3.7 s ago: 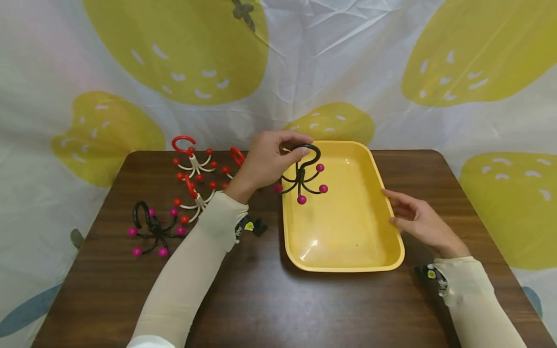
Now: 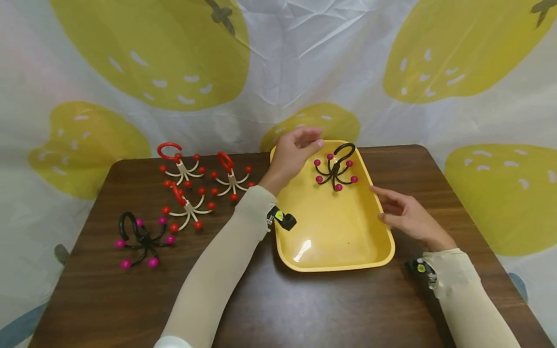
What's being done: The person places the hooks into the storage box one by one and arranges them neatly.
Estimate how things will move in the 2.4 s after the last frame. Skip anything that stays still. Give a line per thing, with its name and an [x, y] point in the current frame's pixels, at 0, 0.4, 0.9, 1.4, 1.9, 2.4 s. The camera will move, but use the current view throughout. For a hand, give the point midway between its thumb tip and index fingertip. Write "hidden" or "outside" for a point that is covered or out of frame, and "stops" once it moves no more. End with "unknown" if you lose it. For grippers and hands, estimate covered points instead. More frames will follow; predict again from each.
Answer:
left hand: [324, 139] [313, 142] [288, 139] [253, 135] [237, 136] [231, 141]

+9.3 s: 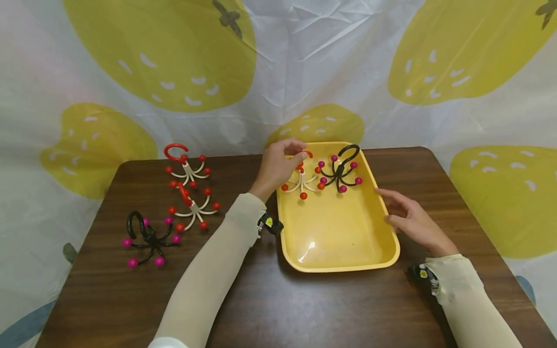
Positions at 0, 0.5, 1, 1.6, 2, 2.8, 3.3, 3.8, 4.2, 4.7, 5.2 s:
left hand: [309, 152] [296, 151] [279, 152] [258, 156] [241, 160] [207, 173] [191, 181] [193, 186] stops

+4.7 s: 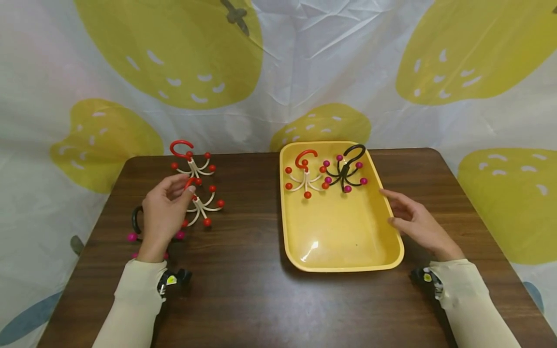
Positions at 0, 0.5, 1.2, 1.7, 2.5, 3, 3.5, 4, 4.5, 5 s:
white hook hanger with red balls: [198, 203] [198, 203] [205, 202] [212, 200] [222, 196] [232, 198] [246, 197] [265, 195] [298, 197] [318, 199]
left hand: [201, 181] [200, 180] [203, 178] [210, 173] [223, 170] [234, 171] [250, 167] [273, 164] [309, 166] [328, 169]

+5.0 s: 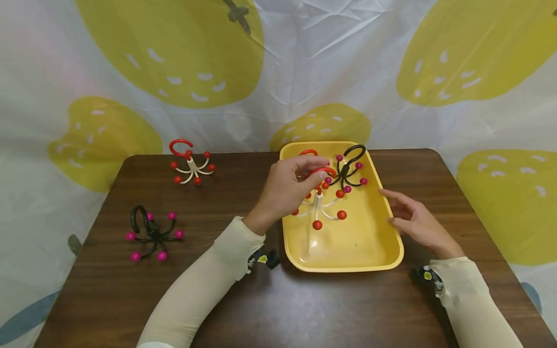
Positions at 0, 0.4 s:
left hand: [329, 169] [341, 171]

